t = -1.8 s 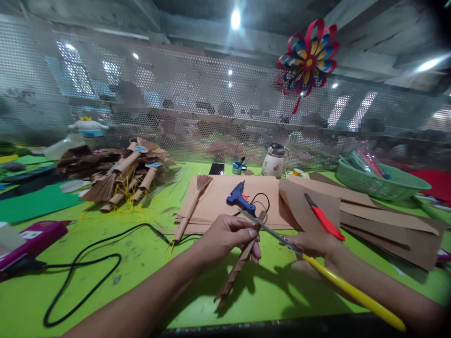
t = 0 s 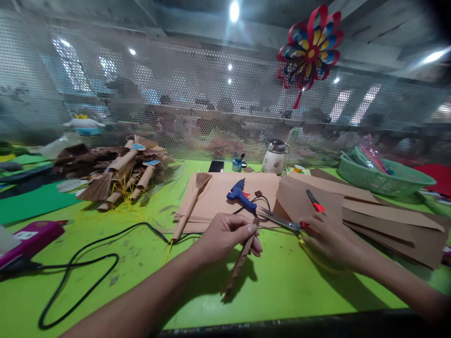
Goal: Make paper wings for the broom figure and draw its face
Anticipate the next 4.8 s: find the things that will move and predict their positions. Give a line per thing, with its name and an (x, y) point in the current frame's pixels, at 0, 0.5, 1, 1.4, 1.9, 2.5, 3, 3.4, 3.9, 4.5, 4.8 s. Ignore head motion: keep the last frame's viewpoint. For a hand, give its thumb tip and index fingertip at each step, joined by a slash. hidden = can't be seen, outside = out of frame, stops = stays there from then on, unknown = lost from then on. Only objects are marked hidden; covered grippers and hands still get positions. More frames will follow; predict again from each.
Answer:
pleated brown paper piece: (240, 261) (242, 261) (252, 225) (249, 220) (251, 224) (252, 226) (253, 227) (249, 226) (249, 224) (249, 221) (250, 219)
scissors with red and yellow handles: (297, 228) (308, 231) stops
left hand: (258, 227)/(260, 245) (261, 229)/(263, 245) (259, 228)/(260, 233) (258, 225)/(258, 234) (258, 229)/(256, 240) (252, 234)/(251, 251) (253, 234)/(252, 251) (248, 232)/(247, 248) (242, 233)/(246, 241) (246, 233)/(248, 240) (249, 225)/(249, 237)
right hand: (301, 235)/(296, 227) (257, 227)/(256, 230) (255, 216)/(257, 223) (253, 217)/(251, 215) (255, 224)/(251, 225) (259, 228)/(254, 230) (258, 228)/(256, 232) (258, 231)/(253, 234) (255, 234)/(247, 238) (252, 231)/(246, 233) (253, 219)/(251, 211)

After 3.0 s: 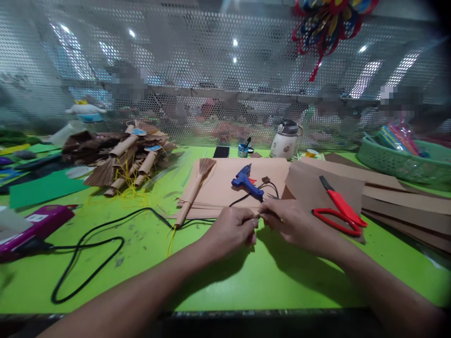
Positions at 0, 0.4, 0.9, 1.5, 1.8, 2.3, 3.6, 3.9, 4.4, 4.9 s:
pleated brown paper piece: (259, 215) (254, 213) (255, 211) (255, 208) (255, 206) (255, 203) (263, 210) (265, 212) (262, 215) (263, 220)
left hand: (258, 222)/(257, 239) (253, 219)/(252, 236) (246, 220)/(251, 228) (251, 220)/(253, 227) (255, 213)/(254, 225) (258, 207)/(258, 217) (263, 214)/(264, 226) (263, 216)/(268, 223) (253, 216)/(262, 217) (255, 218)/(265, 218)
right hand: (264, 215)/(262, 219) (264, 218)/(259, 221) (261, 221)/(252, 226) (257, 218)/(251, 220) (259, 206)/(257, 198) (265, 213)/(256, 201) (269, 204)/(264, 212) (273, 206)/(265, 211) (272, 219)/(263, 211) (271, 220)/(262, 217)

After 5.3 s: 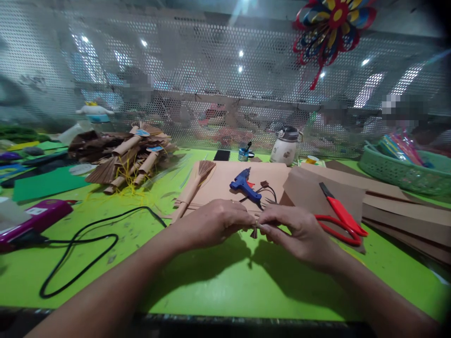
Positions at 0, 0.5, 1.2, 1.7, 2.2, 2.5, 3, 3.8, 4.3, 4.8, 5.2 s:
pleated brown paper piece: (254, 230) (254, 235) (249, 192) (247, 195) (252, 203) (257, 203) (254, 208) (256, 200) (261, 203) (265, 198) (268, 197)
left hand: (247, 225)/(261, 231) (252, 235)/(261, 226) (258, 210)/(256, 225) (257, 211)/(255, 223) (255, 219)/(248, 233) (257, 222)/(253, 240) (249, 235)/(250, 247) (257, 231)/(257, 241) (254, 228)/(252, 236) (258, 225)/(258, 238) (258, 225)/(253, 237)
right hand: (264, 229)/(258, 232) (260, 234)/(261, 238) (264, 223)/(252, 218) (262, 224)/(253, 223) (257, 234)/(246, 234) (256, 234)/(252, 232) (251, 233)/(260, 228) (260, 213)/(257, 218) (253, 219)/(252, 219) (255, 217)/(258, 220) (253, 221)/(252, 219)

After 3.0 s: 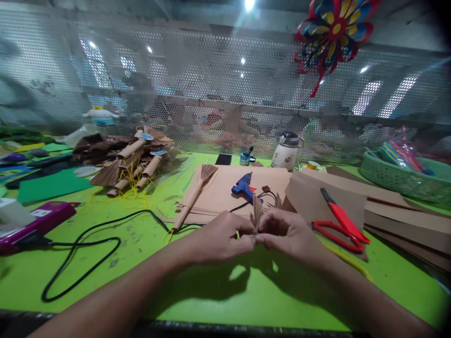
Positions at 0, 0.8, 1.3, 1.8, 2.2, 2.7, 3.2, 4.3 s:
pleated brown paper piece: (257, 213) (258, 205) (264, 208) (268, 203) (271, 203) (264, 200) (264, 199) (269, 200)
left hand: (252, 240)/(253, 252) (260, 237)/(259, 247) (257, 234)/(254, 241) (261, 230)/(260, 243) (261, 230)/(256, 242) (249, 223)/(245, 232) (261, 221)/(261, 234) (251, 219)/(248, 225)
right hand: (254, 239)/(262, 233) (263, 218)/(260, 223) (256, 224)/(255, 224) (258, 223)/(260, 226) (256, 226)/(254, 224) (269, 204)/(262, 209) (268, 202)/(262, 210) (265, 208)/(261, 210)

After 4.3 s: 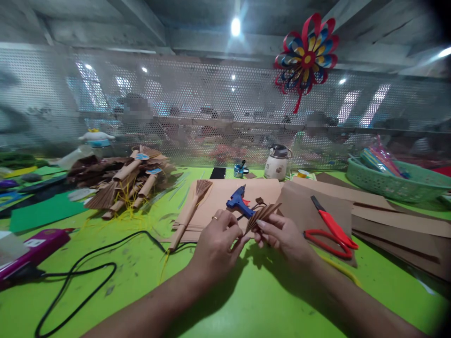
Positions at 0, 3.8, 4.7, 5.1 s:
pleated brown paper piece: (261, 215) (235, 262) stops
blue hot glue gun: (238, 201) (238, 201) (241, 193) (260, 194)
paper broom with yellow string: (190, 212) hidden (207, 183) (213, 177)
right hand: (257, 224)/(254, 225) (245, 243)/(244, 246) (238, 201)/(240, 197) (256, 203)/(248, 203)

